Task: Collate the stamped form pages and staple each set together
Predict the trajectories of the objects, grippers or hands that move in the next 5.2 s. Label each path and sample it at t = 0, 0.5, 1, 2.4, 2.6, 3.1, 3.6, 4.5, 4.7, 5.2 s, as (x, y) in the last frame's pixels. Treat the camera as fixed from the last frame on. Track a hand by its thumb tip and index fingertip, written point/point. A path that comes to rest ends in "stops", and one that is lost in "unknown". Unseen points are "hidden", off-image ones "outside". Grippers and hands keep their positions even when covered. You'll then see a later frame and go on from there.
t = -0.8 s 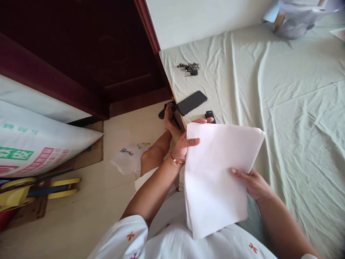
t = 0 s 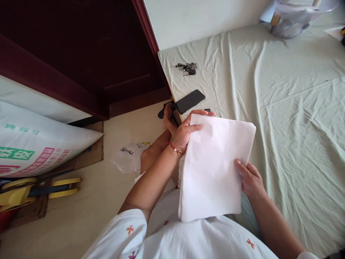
stack of white paper forms: (215, 165) (230, 148) (229, 149) (233, 128) (252, 110) (236, 122) (219, 149) (229, 132) (235, 128) (252, 154)
left hand: (206, 126)/(205, 116) (204, 141)/(204, 147) (202, 151)/(198, 159) (210, 139)/(210, 130) (215, 136)/(214, 120) (213, 142)/(211, 127) (206, 157)/(206, 145) (202, 130)/(199, 126) (202, 131)/(198, 124) (209, 142)/(213, 138)
right hand: (236, 161)/(231, 161) (248, 155)/(244, 150) (248, 156)/(242, 152) (241, 149)/(239, 139) (249, 138)/(252, 122) (242, 143)/(237, 135) (239, 145)/(234, 148) (253, 168)/(238, 150) (247, 157)/(251, 148) (266, 157)/(256, 148)

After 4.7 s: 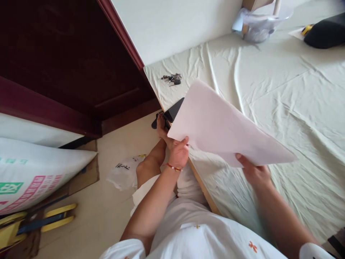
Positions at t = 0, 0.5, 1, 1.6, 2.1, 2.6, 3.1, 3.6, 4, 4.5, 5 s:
stack of white paper forms: (221, 128) (240, 151) (235, 144) (237, 164) (242, 173) (235, 169) (234, 162) (235, 161) (235, 159) (238, 172) (200, 179)
left hand: (190, 136)/(187, 129) (199, 145)/(203, 140) (199, 145)/(200, 143) (210, 154)/(208, 156) (210, 151)/(206, 155) (197, 139)/(195, 141) (195, 134)/(195, 134) (192, 133)/(204, 130) (193, 136)/(203, 133) (187, 150)/(194, 148) (178, 184)/(184, 186)
right hand: (236, 154)/(240, 145) (253, 151)/(243, 145) (249, 154)/(248, 149) (259, 150)/(256, 138) (242, 144)/(241, 149) (237, 141)/(237, 142) (237, 138)/(237, 138) (238, 136)/(237, 136) (238, 136)/(238, 136) (254, 152)/(254, 154) (214, 154)/(214, 155)

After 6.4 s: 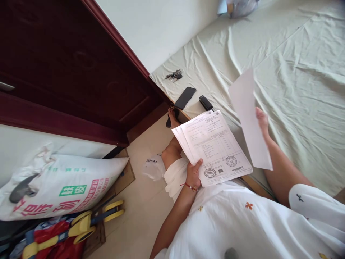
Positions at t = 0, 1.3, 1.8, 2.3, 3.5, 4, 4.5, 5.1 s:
stack of white paper forms: (215, 147) (227, 133) (214, 148) (221, 141) (222, 140) (215, 147) (217, 146) (223, 139)

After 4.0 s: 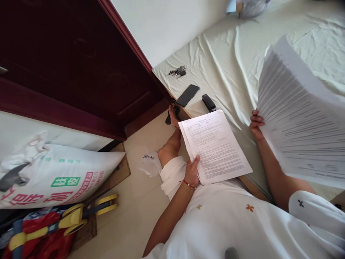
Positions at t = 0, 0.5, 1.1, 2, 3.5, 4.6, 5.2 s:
stack of white paper forms: (215, 147) (217, 146) (224, 140) (223, 141) (221, 141) (221, 141) (224, 143)
right hand: (261, 113)/(247, 113) (247, 113)/(244, 114) (238, 120)/(238, 122) (235, 122)/(236, 124) stops

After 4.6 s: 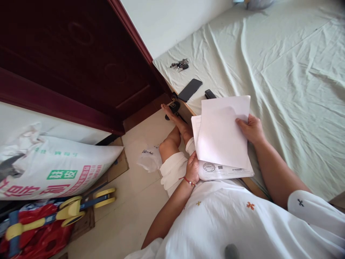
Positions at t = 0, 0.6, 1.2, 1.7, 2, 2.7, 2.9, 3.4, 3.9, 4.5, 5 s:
stack of white paper forms: (223, 139) (226, 141) (220, 143) (221, 143) (222, 146) (224, 147) (224, 146) (225, 148) (222, 144) (236, 142) (263, 117)
left hand: (202, 154)/(201, 150) (200, 152)/(202, 150) (201, 153)/(203, 150) (200, 152)/(203, 150) (202, 152)/(204, 149) (204, 153)/(208, 151) (203, 152)/(207, 151) (210, 154)/(213, 155) (212, 150)/(212, 150) (226, 152)/(228, 154) (213, 121)/(206, 104)

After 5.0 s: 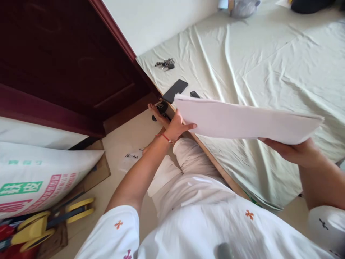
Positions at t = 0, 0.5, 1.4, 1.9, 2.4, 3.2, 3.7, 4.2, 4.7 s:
stack of white paper forms: (243, 121) (240, 144) (232, 118) (220, 118) (206, 122) (214, 145) (222, 142) (229, 140) (233, 133)
left hand: (197, 125)/(191, 107) (201, 127)/(203, 123) (199, 125)/(200, 123) (189, 135)/(193, 134) (190, 134)/(195, 133) (196, 147)/(201, 147) (197, 135)/(199, 141) (201, 112)/(202, 111) (202, 113)/(202, 116)
right hand: (261, 141)/(262, 130) (263, 141)/(246, 135) (247, 130)/(249, 123) (228, 135)/(230, 129) (246, 129)/(236, 129) (227, 133)/(228, 138) unknown

